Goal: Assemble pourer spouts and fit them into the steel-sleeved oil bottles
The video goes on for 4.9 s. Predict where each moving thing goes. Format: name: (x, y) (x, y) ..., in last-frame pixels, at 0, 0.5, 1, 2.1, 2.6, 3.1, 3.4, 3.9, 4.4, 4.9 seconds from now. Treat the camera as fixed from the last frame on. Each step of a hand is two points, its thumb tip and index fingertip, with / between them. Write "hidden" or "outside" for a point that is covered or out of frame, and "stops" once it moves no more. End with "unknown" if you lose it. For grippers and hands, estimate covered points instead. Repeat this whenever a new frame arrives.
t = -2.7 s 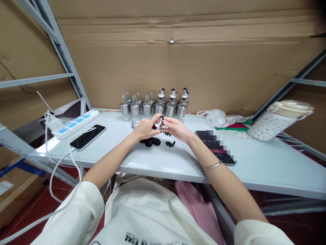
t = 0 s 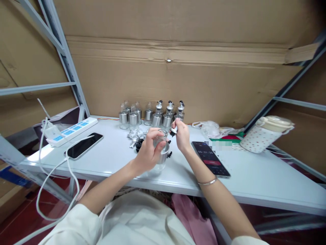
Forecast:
silver pourer spout with black fittings: (174, 131) (171, 129) (164, 132) (164, 137) (164, 137) (154, 82) (148, 98) (145, 104) stops
steel-sleeved glass oil bottle: (160, 154) (160, 160) (159, 160) (159, 163) (159, 163) (154, 108) (148, 116) (145, 120) stops
left hand: (162, 143)/(163, 138) (164, 148)/(158, 130) (164, 149)/(161, 129) (163, 148)/(163, 134) (164, 147)/(160, 136) (157, 91)/(151, 82) (148, 104)/(146, 98) (146, 110)/(144, 105) (142, 121)/(144, 119) (142, 136)/(146, 135)
right hand: (177, 117)/(174, 128) (170, 115)/(172, 116) (171, 122)/(166, 127) (180, 123)/(162, 130) (180, 121)/(164, 132) (174, 113)/(184, 126) (177, 116)/(185, 127) (175, 118)/(183, 129) (159, 132)/(168, 135) (159, 132)/(167, 136)

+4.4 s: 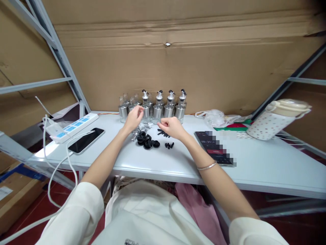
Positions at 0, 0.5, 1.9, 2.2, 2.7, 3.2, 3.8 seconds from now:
silver pourer spout body: hidden (144, 127) (156, 123) (158, 125) stops
left hand: (142, 114)/(144, 111) (143, 129)/(147, 128) (154, 126)/(155, 127) (154, 128)/(154, 131) stops
right hand: (160, 124)/(169, 127) (160, 124)/(168, 128) (159, 121)/(158, 124) (162, 122)/(160, 126) (166, 143)/(164, 143) (165, 140)/(164, 141) (166, 139)/(163, 140)

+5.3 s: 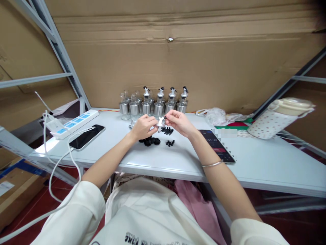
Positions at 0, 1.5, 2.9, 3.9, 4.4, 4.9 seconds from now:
silver pourer spout body: (160, 123) (161, 124) (169, 117) (166, 121) (167, 119) (170, 116)
small black spout cap: (165, 118) (165, 119) (172, 110) (168, 115) (170, 112) (172, 110)
round black spout stopper: hidden (154, 138) (154, 136) (156, 125) (156, 122) (161, 120)
left hand: (156, 125)/(154, 128) (157, 126)/(155, 129) (161, 134)/(158, 135) (162, 127)/(157, 122) (160, 124)/(158, 121) (158, 122)/(158, 122)
right hand: (166, 115)/(168, 119) (164, 116)/(160, 120) (171, 106)/(168, 114) (167, 110)/(164, 117) (169, 107)/(166, 116) (173, 105)/(169, 113)

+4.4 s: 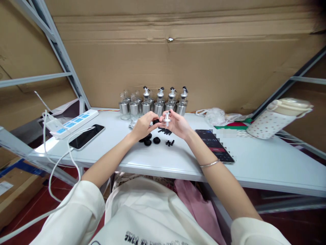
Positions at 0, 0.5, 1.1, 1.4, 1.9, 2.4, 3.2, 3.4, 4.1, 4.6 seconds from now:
left hand: (160, 124)/(158, 121) (157, 122)/(158, 122) (156, 123)/(155, 123) (155, 123)/(155, 123) (153, 122)/(153, 124) (154, 122)/(153, 124) (155, 127)/(164, 118) (155, 127)/(162, 120) (155, 128)/(160, 123) (155, 127)/(159, 124)
right hand: (169, 107)/(166, 116) (172, 105)/(169, 113) (171, 106)/(169, 113) (171, 105)/(168, 113) (173, 105)/(169, 109) (170, 107)/(167, 110) (167, 110)/(164, 114) (167, 111)/(163, 115) (165, 113)/(160, 117) (164, 114)/(160, 117)

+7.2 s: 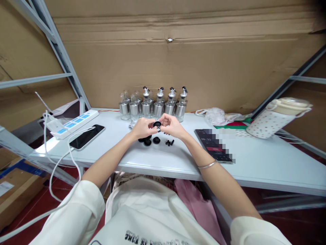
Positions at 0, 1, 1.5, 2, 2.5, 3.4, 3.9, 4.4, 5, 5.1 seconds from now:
silver pourer spout body: (157, 127) (155, 124) (155, 122) (156, 120) (156, 120) (158, 122) (157, 125) stops
black spout lever: hidden (171, 131) (171, 131) (174, 132) (173, 133) (162, 120) (161, 121) (160, 122) stops
left hand: (155, 128)/(150, 129) (155, 126)/(159, 120) (153, 125)/(158, 121) (152, 126)/(157, 115) (152, 127)/(157, 116) (153, 128)/(162, 115) (153, 129)/(161, 118) (152, 130)/(160, 119) stops
right hand: (161, 128)/(160, 123) (160, 123)/(158, 121) (173, 127)/(172, 128) (175, 130)/(173, 130) (175, 130)/(172, 130) (162, 118)/(164, 120) (161, 119)/(163, 121) (159, 122)/(162, 121) (157, 123)/(161, 124) (157, 123)/(161, 124)

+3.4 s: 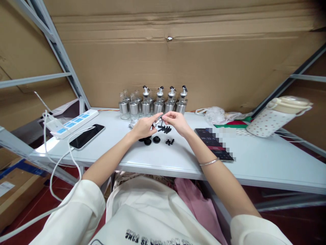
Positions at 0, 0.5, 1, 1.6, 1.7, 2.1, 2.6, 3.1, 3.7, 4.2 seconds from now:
silver pourer spout body: (157, 122) (157, 124) (156, 126) (156, 126) (156, 126) (155, 126) (154, 126) (154, 126) (154, 125) (167, 113)
round black spout stopper: hidden hidden (153, 128) (153, 128) (153, 128) (152, 129) (151, 129) (152, 129) (151, 128) (165, 117)
black spout lever: (162, 119) (161, 120) (159, 121) (158, 120) (158, 120) (158, 120) (157, 120) (156, 122) (158, 121) (171, 109)
left hand: (153, 128)/(161, 115) (152, 129)/(161, 117) (152, 129)/(159, 119) (153, 129)/(157, 119) (153, 129)/(157, 119) (154, 130)/(157, 120) (154, 130)/(156, 121) (155, 132)/(155, 123) (156, 130)/(159, 117) (153, 111)/(154, 100)
right hand: (161, 117)/(164, 119) (161, 118)/(163, 120) (159, 121)/(162, 120) (157, 122)/(161, 124) (157, 122)/(161, 123) (158, 124)/(159, 123) (158, 125)/(156, 125) (156, 127)/(155, 126) (156, 124)/(155, 122) (168, 107)/(168, 111)

